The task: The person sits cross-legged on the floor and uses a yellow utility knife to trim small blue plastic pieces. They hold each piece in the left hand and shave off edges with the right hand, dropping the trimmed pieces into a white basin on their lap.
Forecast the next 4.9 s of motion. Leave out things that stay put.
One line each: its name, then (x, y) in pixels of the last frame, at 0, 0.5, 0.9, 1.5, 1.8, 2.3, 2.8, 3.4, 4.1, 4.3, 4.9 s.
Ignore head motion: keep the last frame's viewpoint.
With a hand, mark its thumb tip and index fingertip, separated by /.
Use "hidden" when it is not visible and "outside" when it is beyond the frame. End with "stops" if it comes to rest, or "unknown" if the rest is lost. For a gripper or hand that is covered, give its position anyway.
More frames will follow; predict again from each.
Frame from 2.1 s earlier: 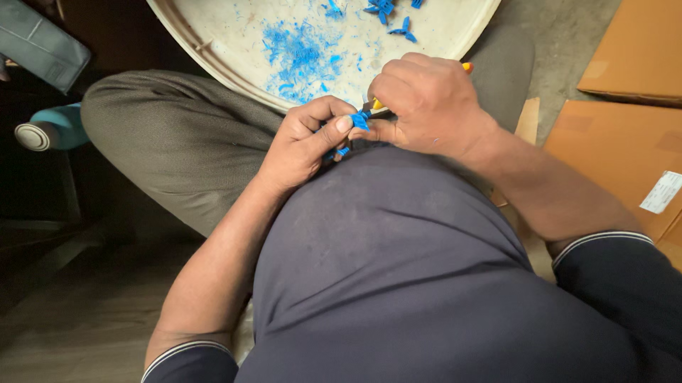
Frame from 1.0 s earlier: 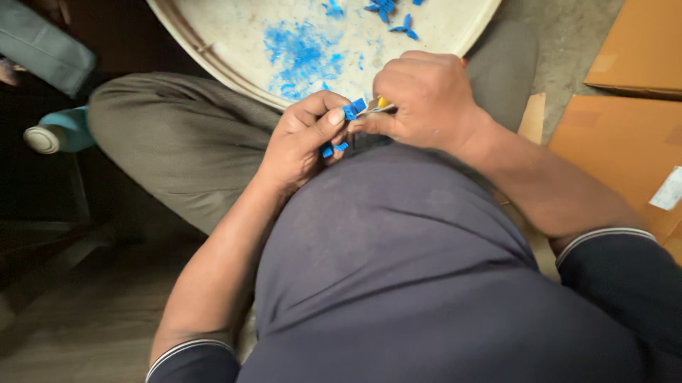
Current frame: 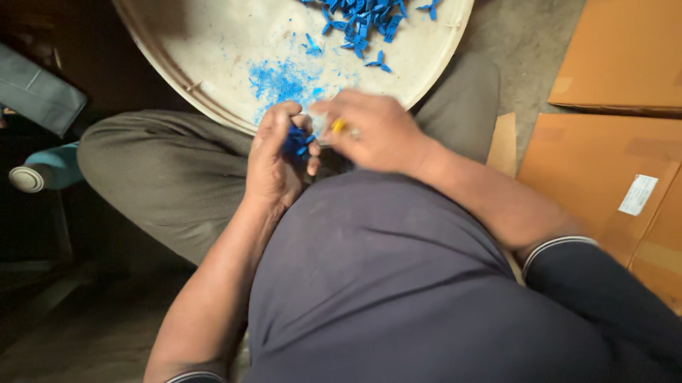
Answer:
yellow utility knife: (339, 126) (378, 58) (367, 94) (354, 110) (351, 113) (349, 130) (353, 135) (362, 113) (362, 122) (360, 134) (361, 133)
blue three-pronged plastic piece: (379, 63) (358, 90) (339, 113) (332, 119) (334, 132) (339, 143) (340, 143) (333, 132) (346, 141) (350, 148) (350, 150)
bunch of blue plastic pieces: (295, 144) (312, 142) (312, 149) (303, 137) (308, 149) (315, 169) (317, 170) (304, 142) (335, 165) (334, 170) (334, 171)
left hand: (280, 111)/(295, 108) (310, 134)/(305, 122) (309, 135)/(308, 120) (331, 129)/(333, 121) (325, 136)/(335, 135) (331, 141)/(341, 145) (333, 142)/(342, 147) (332, 135)/(334, 128) (340, 143)/(350, 150) (342, 145)/(349, 159) (343, 148)/(353, 154)
right hand: (332, 134)/(322, 109) (365, 69)/(375, 60) (347, 111)/(352, 103) (336, 124)/(346, 117) (333, 153)/(344, 117) (330, 164)/(357, 135) (330, 163)/(364, 141) (339, 121)/(349, 120) (339, 162)/(360, 125) (340, 169)/(363, 130) (341, 171)/(367, 140)

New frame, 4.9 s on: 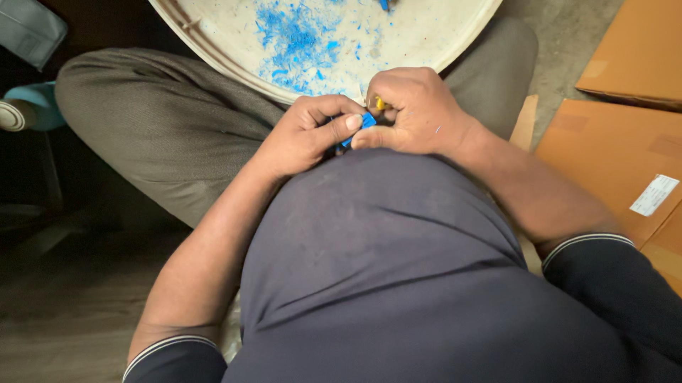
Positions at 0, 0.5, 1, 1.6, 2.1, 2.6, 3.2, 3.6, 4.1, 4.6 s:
yellow utility knife: (379, 103) (378, 109) (380, 113) (383, 95) (382, 77) (366, 99) (370, 93) (364, 87) (364, 90) (368, 93)
blue three-pronged plastic piece: (367, 120) (368, 121) (367, 120) (357, 101) (349, 84) (352, 92) (342, 85) stops
bunch of blue plastic pieces: (345, 143) (343, 142) (343, 142) (327, 117) hidden hidden (309, 102) (313, 105) stops
left hand: (359, 117)/(367, 126) (358, 119)/(366, 131) (358, 119)/(366, 130) (351, 103)/(358, 105) (337, 90)/(345, 80) (342, 94)/(347, 87) (336, 89)/(338, 80) (337, 91)/(337, 81) stops
right hand: (354, 143)/(384, 112) (351, 147)/(384, 116) (350, 146)/(387, 121) (358, 109)/(374, 105) (345, 127)/(369, 76) (338, 126)/(374, 98) (341, 122)/(374, 94) (347, 120)/(364, 82) (349, 119)/(371, 92) (352, 117)/(377, 99)

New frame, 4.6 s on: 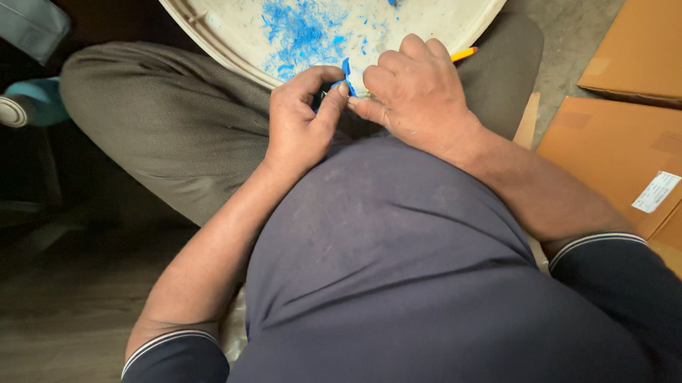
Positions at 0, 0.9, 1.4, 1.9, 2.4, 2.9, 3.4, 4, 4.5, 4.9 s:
yellow utility knife: (373, 87) (399, 73) (381, 92) (386, 106) (375, 98) (364, 88) (384, 7) (410, 21) (382, 67) (360, 34)
blue three-pronged plastic piece: (346, 79) (357, 90) (369, 104) (367, 105) (348, 77) (348, 80) (291, 93) hidden hidden hidden
blue three-pronged plastic piece: hidden hidden hidden hidden hidden hidden hidden (380, 29) (348, 82) (334, 49)
bunch of blue plastic pieces: (319, 100) (330, 107) (335, 123) (340, 138) (322, 97) (324, 101) (287, 101) hidden hidden hidden
left hand: (341, 89)/(341, 80) (362, 108)/(364, 81) (356, 108)/(370, 109) (359, 110)/(371, 113) (346, 104)/(347, 76) (345, 109)/(346, 82) (312, 97)/(300, 95) unknown
right hand: (356, 112)/(382, 93) (361, 84)/(374, 76) (351, 131)/(383, 98) (352, 129)/(389, 105) (371, 82)/(364, 73) (365, 96)/(363, 84) (370, 19)/outside (384, 26)/(397, 13) (354, 66)/(371, 60) (364, 40)/(357, 32)

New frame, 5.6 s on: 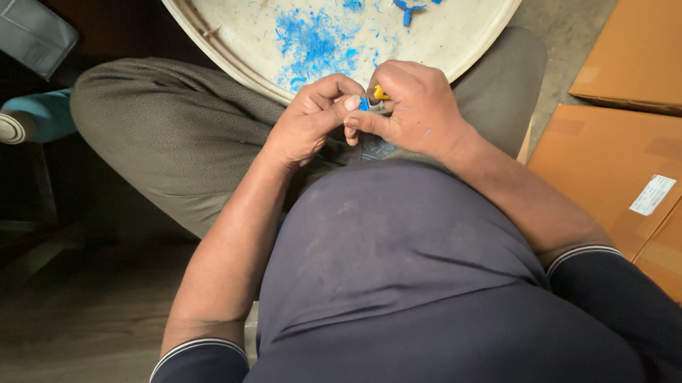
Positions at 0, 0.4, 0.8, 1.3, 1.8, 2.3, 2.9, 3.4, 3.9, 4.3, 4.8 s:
yellow utility knife: (379, 94) (379, 98) (379, 102) (395, 79) (387, 79) (380, 96) (381, 94) (381, 94) (382, 91) (398, 73) (373, 90)
blue three-pronged plastic piece: (363, 103) (364, 105) (365, 102) (351, 86) (359, 87) (365, 102) (366, 101) (365, 102) (362, 92) stops
left hand: (355, 97)/(362, 107) (355, 97)/(361, 105) (355, 94)/(363, 104) (354, 89)/(358, 81) (350, 90)/(360, 89) (355, 94)/(362, 103) (356, 94)/(368, 100) (356, 95)/(369, 101) (351, 88)/(362, 91) (343, 81)/(357, 79) (348, 86)/(353, 84)
right hand: (347, 126)/(382, 96) (346, 124)/(386, 101) (346, 119)/(388, 108) (368, 84)/(377, 89) (353, 117)/(381, 81) (348, 120)/(389, 97) (347, 121)/(385, 100) (346, 120)/(384, 101) (351, 107)/(381, 97) (368, 83)/(377, 76) (341, 119)/(373, 90)

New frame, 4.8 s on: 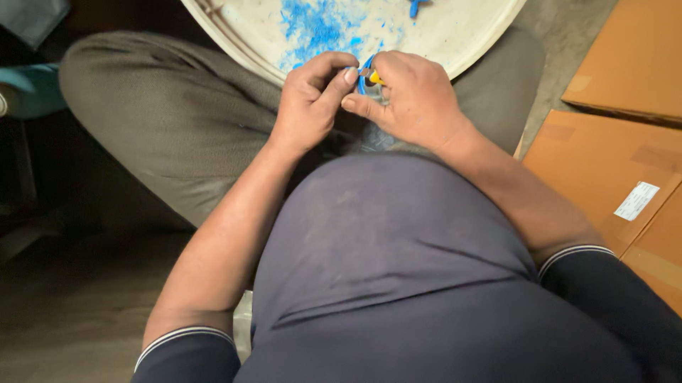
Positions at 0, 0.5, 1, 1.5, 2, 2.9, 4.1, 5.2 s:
yellow utility knife: (375, 78) (377, 96) (376, 70) (378, 72) (377, 79) (401, 61) (375, 75) (370, 68)
left hand: (350, 73)/(355, 71) (352, 73)/(354, 71) (347, 71)/(348, 67) (349, 72)/(349, 67) (351, 74)/(350, 69) (358, 83)/(369, 68) (357, 83)/(360, 52) (363, 88)/(362, 56)
right hand: (342, 107)/(375, 78) (345, 104)/(386, 99) (353, 101)/(378, 69) (355, 98)/(383, 73) (359, 100)/(387, 88) (363, 70)/(379, 63) (374, 77)/(370, 67) (375, 69)/(369, 64)

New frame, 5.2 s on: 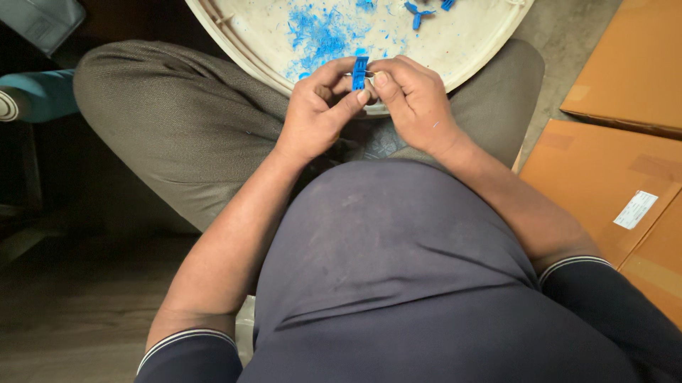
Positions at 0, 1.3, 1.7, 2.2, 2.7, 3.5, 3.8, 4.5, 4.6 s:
yellow utility knife: (372, 74) (372, 85) (377, 85) (371, 81) (378, 83) (385, 84) (382, 73) (403, 7) (398, 6)
blue three-pronged plastic piece: (359, 73) (362, 79) (362, 81) (359, 77) (350, 69) (311, 82) (305, 95) (296, 101) (310, 121)
left hand: (364, 94)/(364, 63) (364, 99)/(365, 68) (365, 99)/(366, 68) (366, 96)/(363, 66) (358, 92)/(356, 59) (336, 67)/(330, 81) (298, 65)/(323, 71) (317, 98)/(309, 79) (320, 99)/(314, 83)
right hand: (376, 75)/(371, 71) (374, 85)/(377, 85) (374, 88)/(377, 83) (372, 84)/(372, 76) (383, 72)/(378, 61) (387, 94)/(381, 86) (382, 86)/(380, 79) (401, 21)/(408, 9) (400, 11)/(405, 6)

